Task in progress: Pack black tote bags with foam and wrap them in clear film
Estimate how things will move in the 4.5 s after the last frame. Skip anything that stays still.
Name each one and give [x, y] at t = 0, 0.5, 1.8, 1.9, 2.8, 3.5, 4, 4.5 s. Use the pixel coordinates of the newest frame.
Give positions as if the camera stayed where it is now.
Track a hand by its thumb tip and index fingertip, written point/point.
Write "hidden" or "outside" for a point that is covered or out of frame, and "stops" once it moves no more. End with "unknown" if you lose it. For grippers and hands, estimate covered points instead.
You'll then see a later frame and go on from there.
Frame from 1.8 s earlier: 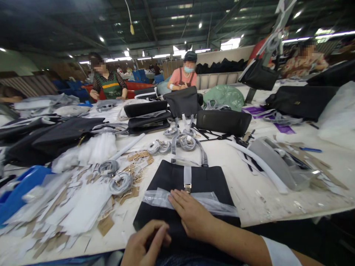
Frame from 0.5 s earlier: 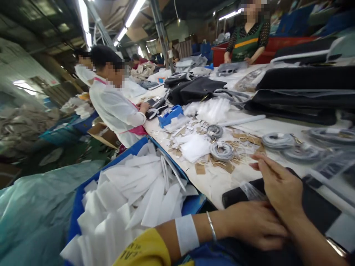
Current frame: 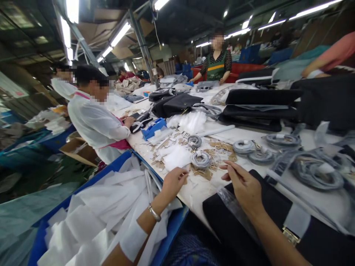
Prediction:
brown paper hang tag with string: hidden [188, 181] [252, 181] [253, 182] [240, 166] [252, 161] [253, 163] [242, 164]
left hand: [187, 175]/[189, 173] [203, 160]/[200, 162] [265, 151]/[260, 147] [264, 149]/[260, 146] [264, 134]/[261, 125] [236, 123]/[236, 120] [238, 159]/[251, 148] [232, 151]/[232, 144]
right hand: [229, 167]/[225, 161] [231, 166]/[226, 160] [254, 162]/[247, 161] [258, 161]/[249, 160] [239, 167]/[238, 161] [255, 170]/[251, 166] [252, 165]/[248, 162] [251, 168]/[239, 159]

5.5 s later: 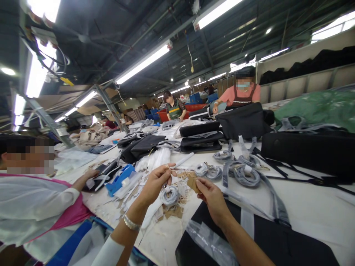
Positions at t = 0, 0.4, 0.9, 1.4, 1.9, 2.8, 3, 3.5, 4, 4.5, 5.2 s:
brown paper hang tag with string: [194, 183] [188, 189] hidden hidden hidden [235, 198] [236, 197] [237, 194] [236, 194] [226, 189] [222, 184]
black tote bag with wrapped handles: [247, 236] [247, 236] [247, 248] [247, 252] [246, 249] [244, 242] stops
left hand: [172, 170]/[175, 166] [184, 162]/[186, 159] [212, 168]/[215, 164] [235, 199]/[241, 199] [221, 182]/[222, 185] [224, 185]/[224, 187] [220, 182]/[220, 185] [216, 185]/[218, 187] [223, 180]/[225, 179] [219, 183]/[220, 185] [219, 184]/[221, 180]
right hand: [196, 181]/[194, 180] [196, 183]/[195, 174] [232, 164]/[229, 171] [246, 164]/[242, 168] [237, 189]/[239, 197] [229, 186]/[227, 186] [229, 182]/[228, 181] [227, 180]/[226, 183] [227, 182]/[218, 175] [230, 190]/[230, 194] [227, 189]/[227, 195]

